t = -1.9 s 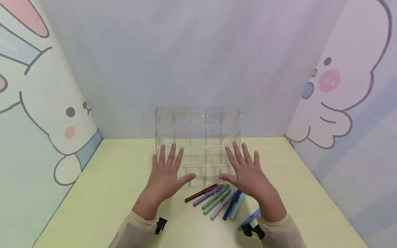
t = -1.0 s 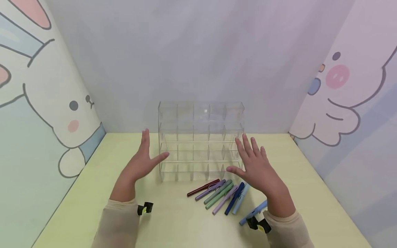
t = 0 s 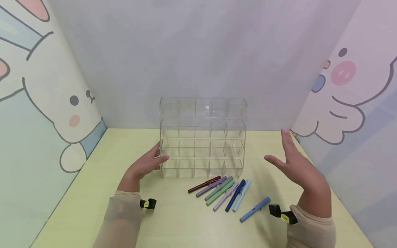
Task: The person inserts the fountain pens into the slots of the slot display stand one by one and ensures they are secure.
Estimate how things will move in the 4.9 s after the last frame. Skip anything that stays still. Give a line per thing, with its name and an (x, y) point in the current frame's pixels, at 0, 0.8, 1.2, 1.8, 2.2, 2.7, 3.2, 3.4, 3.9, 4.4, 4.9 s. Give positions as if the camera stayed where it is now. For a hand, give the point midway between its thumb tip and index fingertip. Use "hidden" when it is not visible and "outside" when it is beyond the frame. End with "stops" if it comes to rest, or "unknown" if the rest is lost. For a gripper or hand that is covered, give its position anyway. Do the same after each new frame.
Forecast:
medium blue fountain pen: (256, 209) (256, 209) (256, 209) (255, 209) (253, 205) (251, 200) (253, 189) (251, 180) (248, 165) (242, 153) (237, 142)
right hand: (278, 144) (272, 169) (264, 197) (264, 207) (265, 206) (263, 198) (262, 183) (261, 175) (259, 154) (256, 143) (252, 132)

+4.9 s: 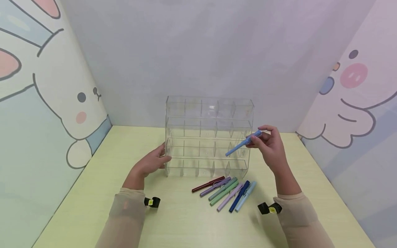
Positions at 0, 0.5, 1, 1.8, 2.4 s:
medium blue fountain pen: (244, 143) (238, 131) (237, 118) (232, 97) (225, 89)
right hand: (258, 133) (252, 121) (251, 107) (247, 85) (240, 76)

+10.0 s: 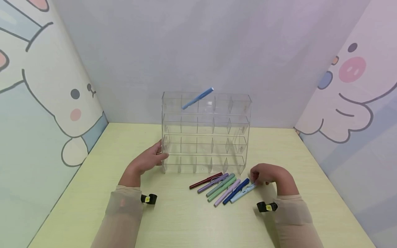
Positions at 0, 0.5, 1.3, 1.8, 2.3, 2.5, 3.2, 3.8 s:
pale blue fountain pen: (244, 192) (244, 191) (246, 180) (245, 161) (247, 148) (246, 145) (242, 126) (244, 97)
right hand: (258, 186) (259, 182) (253, 165) (256, 149) (263, 138) (262, 136) (263, 118) (265, 87)

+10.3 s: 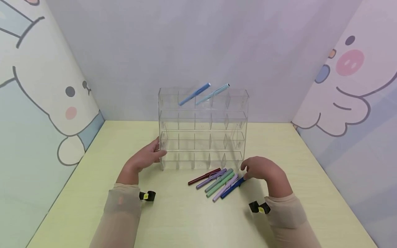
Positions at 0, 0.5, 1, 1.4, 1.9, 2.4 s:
navy blue fountain pen: (234, 187) (232, 189) (234, 186) (234, 184) (233, 182) (231, 174)
right hand: (245, 178) (245, 183) (247, 182) (247, 180) (244, 176) (240, 171)

